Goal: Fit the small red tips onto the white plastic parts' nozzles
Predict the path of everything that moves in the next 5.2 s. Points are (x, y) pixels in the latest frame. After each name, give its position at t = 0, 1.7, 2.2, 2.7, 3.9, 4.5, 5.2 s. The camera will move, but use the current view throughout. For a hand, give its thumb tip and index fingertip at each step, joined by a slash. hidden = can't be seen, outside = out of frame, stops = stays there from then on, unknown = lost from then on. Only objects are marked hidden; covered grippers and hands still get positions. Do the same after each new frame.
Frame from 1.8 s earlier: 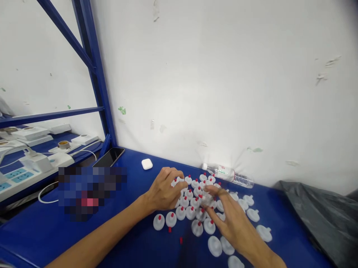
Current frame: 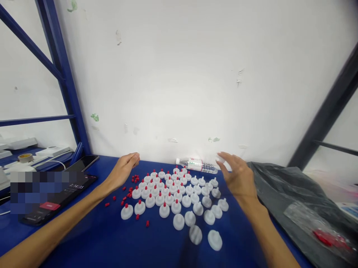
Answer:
white plastic nozzle part: (226, 165) hidden (189, 180) (183, 179) (207, 168) (183, 183) (184, 185)
left hand: (140, 155)/(134, 167) (139, 179)/(141, 179) (142, 177)/(145, 182) (146, 169)/(148, 172) (147, 164)/(143, 174) (143, 171)/(145, 173) (143, 175)/(142, 180)

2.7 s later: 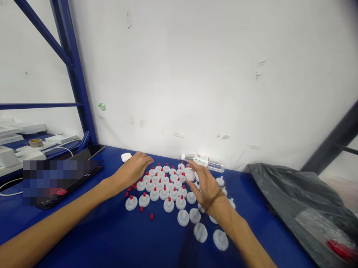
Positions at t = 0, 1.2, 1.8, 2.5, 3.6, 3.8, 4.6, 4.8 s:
white plastic nozzle part: (190, 175) (215, 166) (189, 179) (189, 181) (182, 185) (175, 193) (200, 172) (198, 178)
left hand: (151, 162)/(153, 166) (152, 157)/(148, 167) (148, 163)/(149, 166) (148, 168)/(147, 173) (163, 181)/(165, 181) (169, 191)/(166, 191) (148, 151)/(139, 164) (146, 159)/(142, 166)
right hand: (190, 180)/(188, 162) (213, 165)/(210, 161) (190, 179)/(188, 180) (190, 180)/(189, 182) (175, 193)/(177, 174) (169, 198)/(170, 179) (194, 175)/(196, 167) (193, 176)/(194, 174)

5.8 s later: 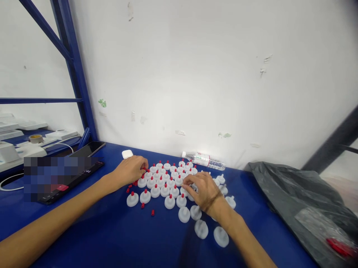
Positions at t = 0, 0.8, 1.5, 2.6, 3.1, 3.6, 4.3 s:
white plastic nozzle part: (181, 201) (180, 201) (176, 190) (187, 190) (181, 201) hidden hidden
white plastic nozzle part: (169, 202) (169, 202) (169, 202) (169, 202) (169, 202) (166, 201) (176, 190)
left hand: (143, 170)/(146, 170) (154, 160)/(154, 164) (170, 190)/(164, 195) (147, 160)/(147, 165) (143, 167)/(146, 168) (143, 170)/(146, 172) (164, 180)/(168, 178)
right hand: (184, 185)/(184, 186) (180, 200)/(181, 199) (169, 198)/(170, 178) (183, 188)/(184, 188) (179, 194)/(177, 196) (172, 203)/(167, 204) (177, 193)/(173, 186)

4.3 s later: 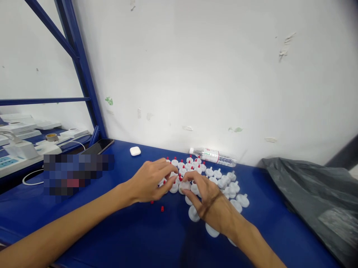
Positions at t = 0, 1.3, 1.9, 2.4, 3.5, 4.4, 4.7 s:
white plastic nozzle part: (185, 187) (185, 197) (184, 189) (189, 180) hidden hidden hidden
left hand: (173, 176)/(177, 174) (149, 161)/(149, 163) (146, 165)/(145, 167) (158, 155)/(154, 162) (166, 159)/(153, 175) (142, 159)/(146, 159) (141, 160)/(144, 162)
right hand: (187, 190)/(183, 182) (178, 197)/(175, 197) (183, 194)/(179, 191) (190, 185)/(180, 177) (202, 176)/(192, 164) (188, 184)/(185, 185) (190, 182)/(185, 178)

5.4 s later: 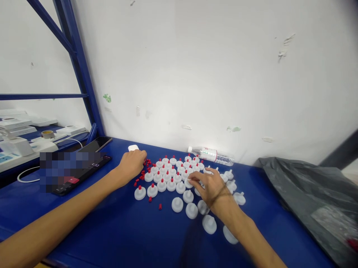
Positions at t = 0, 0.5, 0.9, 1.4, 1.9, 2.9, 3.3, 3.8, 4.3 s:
left hand: (141, 160)/(143, 162) (143, 160)/(143, 162) (145, 155)/(142, 160) (147, 144)/(146, 151) (162, 179)/(161, 177) (146, 149)/(144, 159) (137, 157)/(135, 158) (148, 157)/(146, 165) (147, 158)/(145, 162)
right hand: (191, 180)/(188, 181) (192, 180)/(189, 182) (180, 189)/(172, 179) (128, 218)/(131, 195) (169, 182)/(164, 180) (197, 160)/(199, 154) (181, 176)/(181, 166) (180, 178)/(177, 162) (177, 183)/(167, 169)

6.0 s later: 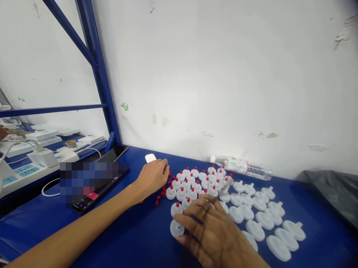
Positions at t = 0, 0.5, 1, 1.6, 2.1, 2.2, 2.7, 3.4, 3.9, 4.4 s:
white plastic nozzle part: (177, 229) (197, 240) (186, 234) stops
white plastic nozzle part: hidden hidden hidden (204, 198) (204, 198) (204, 197) (201, 195) (238, 170) (205, 206) (204, 207)
left hand: (167, 166)/(165, 171) (167, 166)/(165, 171) (167, 166)/(166, 171) (172, 165)/(172, 170) (196, 201)/(193, 200) (194, 198)/(192, 205) (193, 189)/(184, 205) (166, 152)/(159, 165) (165, 164)/(164, 167) (162, 168)/(159, 172)
right hand: (182, 232)/(176, 221) (201, 227)/(196, 231) (189, 228)/(184, 223) (207, 196)/(202, 195) (201, 203)/(196, 189) (198, 206)/(196, 187) (199, 200)/(196, 182) (241, 176)/(232, 162) (203, 200)/(201, 202) (201, 202)/(202, 204)

